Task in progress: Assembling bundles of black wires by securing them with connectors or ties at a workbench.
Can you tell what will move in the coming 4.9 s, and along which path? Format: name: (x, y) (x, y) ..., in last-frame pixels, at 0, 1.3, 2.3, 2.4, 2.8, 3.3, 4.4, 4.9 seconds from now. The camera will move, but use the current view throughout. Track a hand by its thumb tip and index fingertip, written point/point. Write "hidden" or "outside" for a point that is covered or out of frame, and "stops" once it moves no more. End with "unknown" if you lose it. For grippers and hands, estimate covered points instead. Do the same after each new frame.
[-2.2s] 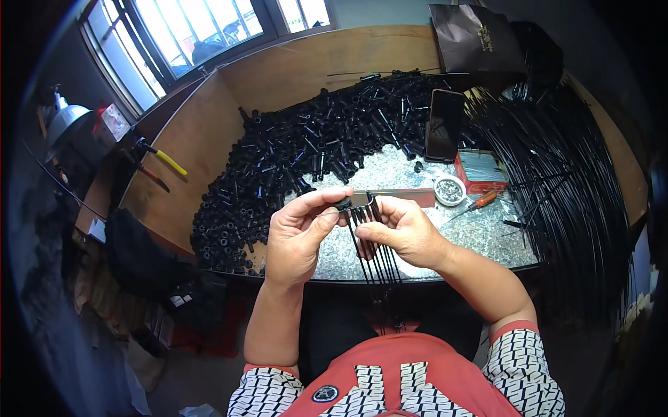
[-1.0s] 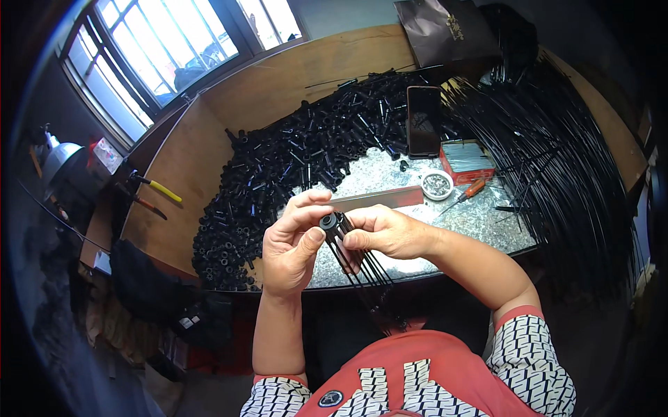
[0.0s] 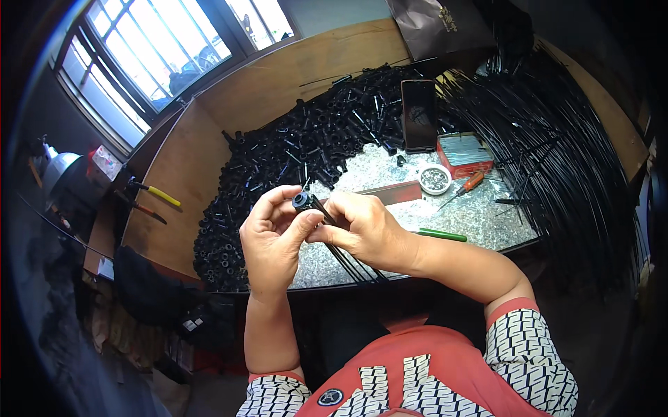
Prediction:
black rib bundle with round connector: (330, 236) (291, 268) (317, 278) (324, 279) (327, 283) (327, 286) (341, 301) (337, 300)
green-handled pincers: (434, 235) (434, 235) (392, 223) (389, 229) (376, 241) (372, 269) (387, 296) (383, 298)
left hand: (312, 213)/(297, 189) (280, 238)/(275, 240) (330, 269)/(326, 271) (336, 272)/(330, 274) (360, 300)/(329, 263) (362, 290)/(344, 274) (372, 327)/(365, 293) (361, 324)/(362, 284)
right hand: (313, 236)/(339, 226) (353, 263)/(363, 247) (418, 244)/(427, 238) (414, 252)/(425, 241) (406, 228)/(405, 213) (412, 259)/(423, 250) (435, 306)/(414, 280) (429, 305)/(406, 290)

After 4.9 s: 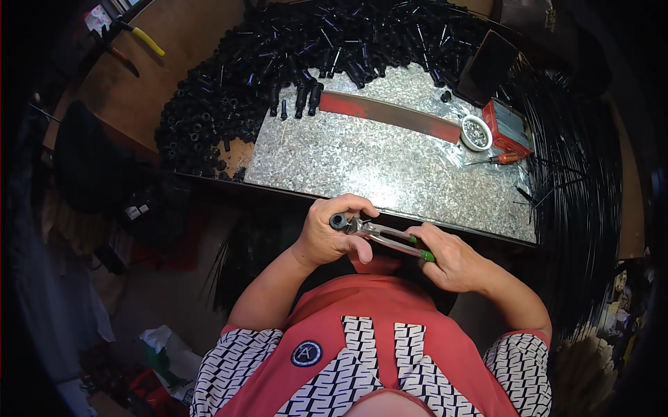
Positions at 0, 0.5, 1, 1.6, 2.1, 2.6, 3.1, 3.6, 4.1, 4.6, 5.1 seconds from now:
black rib bundle with round connector: (338, 222) (336, 221) (329, 223) (329, 223) (337, 239) (333, 234) (356, 218) (359, 225) (361, 224) (351, 226) (321, 215)
green-handled pincers: (390, 237) (387, 233) (381, 239) (410, 211) (466, 109) (455, 109) (428, 179) (411, 228) (408, 236) (371, 267) (372, 191)
left hand: (367, 264)/(371, 210) (366, 259)/(369, 209) (361, 256)/(364, 213) (365, 256)/(363, 197) (374, 283)/(361, 198) (365, 272)/(349, 190) (396, 254)/(367, 178) (402, 261)/(380, 183) (403, 248)/(381, 183) (395, 254)/(373, 185) (364, 258)/(343, 171)
right hand: (429, 261)/(410, 234) (427, 257)/(412, 230) (401, 262)/(402, 248) (430, 231)/(439, 215) (487, 137)/(488, 136) (473, 135)/(475, 134) (404, 206)/(403, 199) (382, 238)/(381, 225) (383, 236)/(384, 222) (372, 241)/(375, 227) (389, 241)/(392, 207)

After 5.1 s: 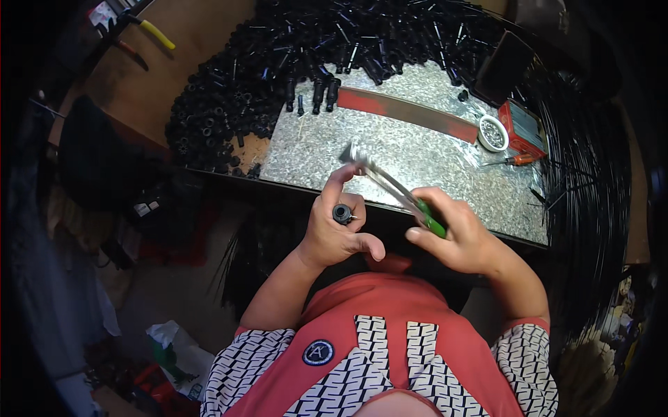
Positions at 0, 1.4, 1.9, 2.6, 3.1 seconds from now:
green-handled pincers: (397, 191) (414, 221) (406, 228) (406, 236) (398, 237)
left hand: (386, 259)/(364, 169) (405, 233)/(377, 174) (400, 241)/(375, 174) (387, 228)/(375, 180) (380, 237)/(374, 181)
right hand: (410, 241)/(413, 207) (456, 225)/(443, 194) (447, 242)/(434, 202) (448, 255)/(430, 221) (439, 262)/(423, 221)

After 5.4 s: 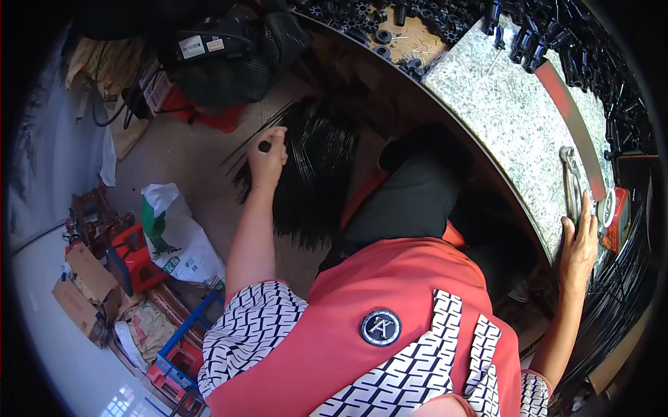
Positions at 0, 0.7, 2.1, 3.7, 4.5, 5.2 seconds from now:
black rib bundle with round connector: (265, 147) (281, 151) hidden hidden hidden hidden
left hand: (282, 131)/(286, 132) (294, 142)/(293, 139) (379, 123)/(377, 125) (426, 168)/(431, 161) unknown
right hand: (572, 221)/(588, 192) (572, 221)/(588, 193) (607, 326)/(618, 328) unknown

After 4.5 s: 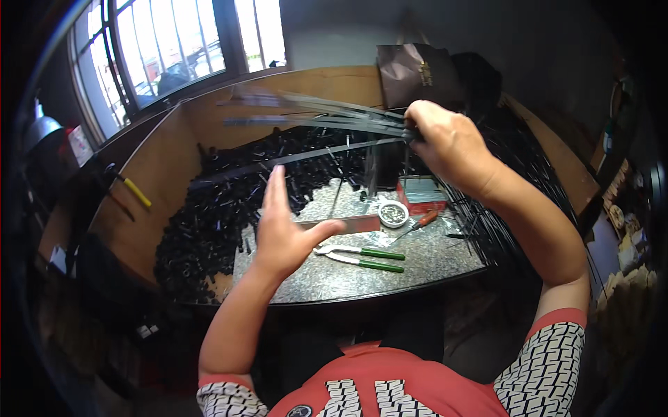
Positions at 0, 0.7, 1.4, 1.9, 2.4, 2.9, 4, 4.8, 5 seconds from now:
bundle of black hinged ribs: (391, 129) (264, 185) (301, 182) (313, 234) (334, 275) (334, 267) (337, 275) (334, 269) (334, 269)
left hand: (336, 223)/(279, 167) (268, 167)/(264, 167) (310, 160)/(309, 159) (332, 227)/(340, 216) (349, 322)/(351, 274) (347, 312)/(347, 274) (331, 292)/(344, 266) (351, 310)/(341, 264) unknown
right hand: (416, 137)/(417, 121) (355, 260)/(358, 254) (378, 249)/(372, 233) (359, 327)/(367, 326) (359, 326)/(368, 326) (411, 240)/(412, 239) (433, 188)/(432, 187) (360, 215)/(356, 212) (360, 214)/(357, 212)

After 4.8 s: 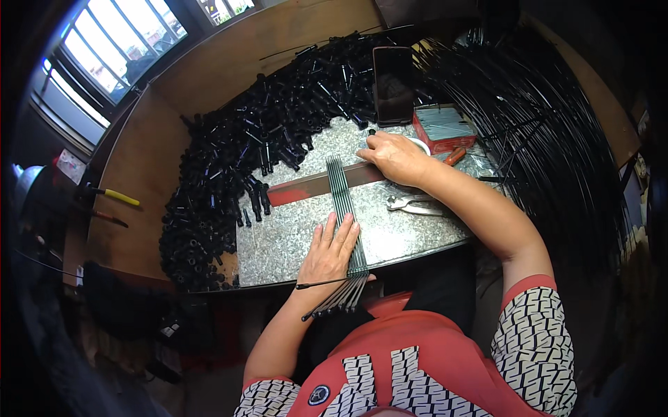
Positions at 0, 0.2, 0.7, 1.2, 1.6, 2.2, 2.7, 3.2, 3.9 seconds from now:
right hand: (374, 160)/(369, 156) (374, 159)/(370, 156) (370, 160)/(359, 154) (368, 161)/(353, 156) (368, 160)/(352, 155) (366, 157)/(350, 153) (361, 159)/(347, 155) (356, 160)/(342, 154) (453, 125)/(450, 125)

